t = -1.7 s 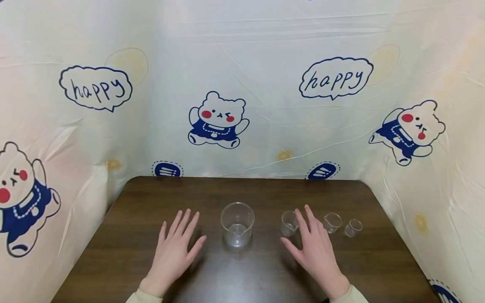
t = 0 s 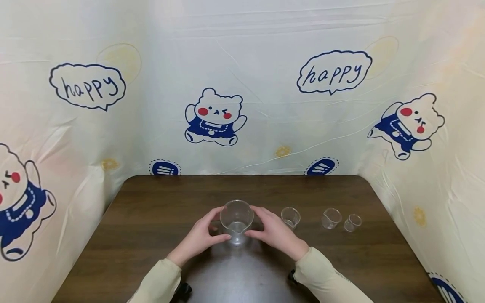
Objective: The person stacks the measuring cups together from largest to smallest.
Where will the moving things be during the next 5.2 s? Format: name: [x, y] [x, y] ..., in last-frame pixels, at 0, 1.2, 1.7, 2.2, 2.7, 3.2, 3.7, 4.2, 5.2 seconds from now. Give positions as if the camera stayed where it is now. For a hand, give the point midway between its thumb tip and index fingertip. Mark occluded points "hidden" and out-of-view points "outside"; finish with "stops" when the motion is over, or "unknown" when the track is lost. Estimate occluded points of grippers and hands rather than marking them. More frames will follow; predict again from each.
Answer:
large clear measuring cup: [237, 221] [242, 229] [248, 236] [252, 240] [252, 244] stops
left hand: [222, 222] [228, 229] [234, 235] [238, 242] [239, 245] [240, 246] [243, 245] stops
right hand: [239, 220] [243, 228] [249, 235] [253, 240] unknown

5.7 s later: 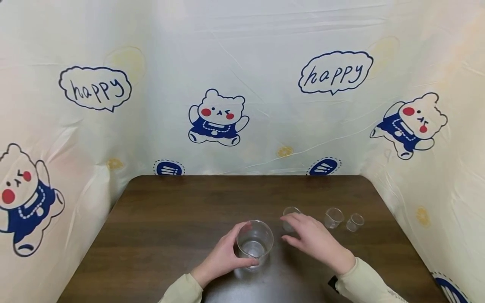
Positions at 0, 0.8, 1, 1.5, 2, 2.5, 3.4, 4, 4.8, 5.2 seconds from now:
medium clear measuring cup: [291, 218] [291, 218] [291, 218] [291, 219] [291, 220] [290, 219] [289, 224] [286, 224] [283, 223] [279, 222]
right hand: [275, 229] [281, 219] [282, 218] [283, 218] [283, 219] [282, 219] [282, 222] [279, 224] [276, 222] [271, 222]

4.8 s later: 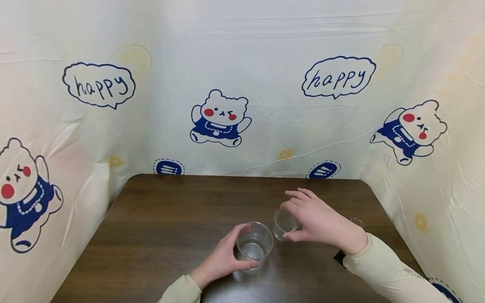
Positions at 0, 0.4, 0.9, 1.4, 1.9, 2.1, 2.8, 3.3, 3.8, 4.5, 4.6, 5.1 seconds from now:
medium clear measuring cup: [285, 225] [281, 223] [275, 225] [266, 229] [262, 232] [260, 233] [258, 236] [255, 238] [254, 240] [252, 243] stops
right hand: [277, 223] [272, 224] [265, 226] [258, 228] [253, 232] [252, 233] [249, 237] [246, 239] [245, 241] [244, 244] stops

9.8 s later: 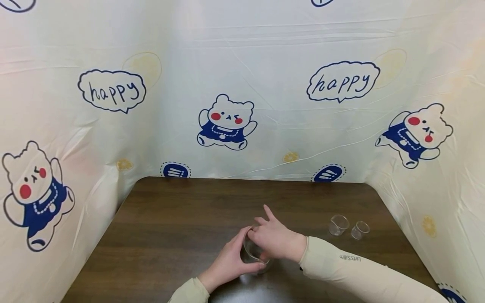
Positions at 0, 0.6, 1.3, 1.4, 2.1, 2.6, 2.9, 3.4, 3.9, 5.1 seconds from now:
right hand: [249, 250] [249, 249] [257, 241] [259, 241] [276, 234] [291, 227] [298, 226] [308, 224] [318, 224] [330, 222]

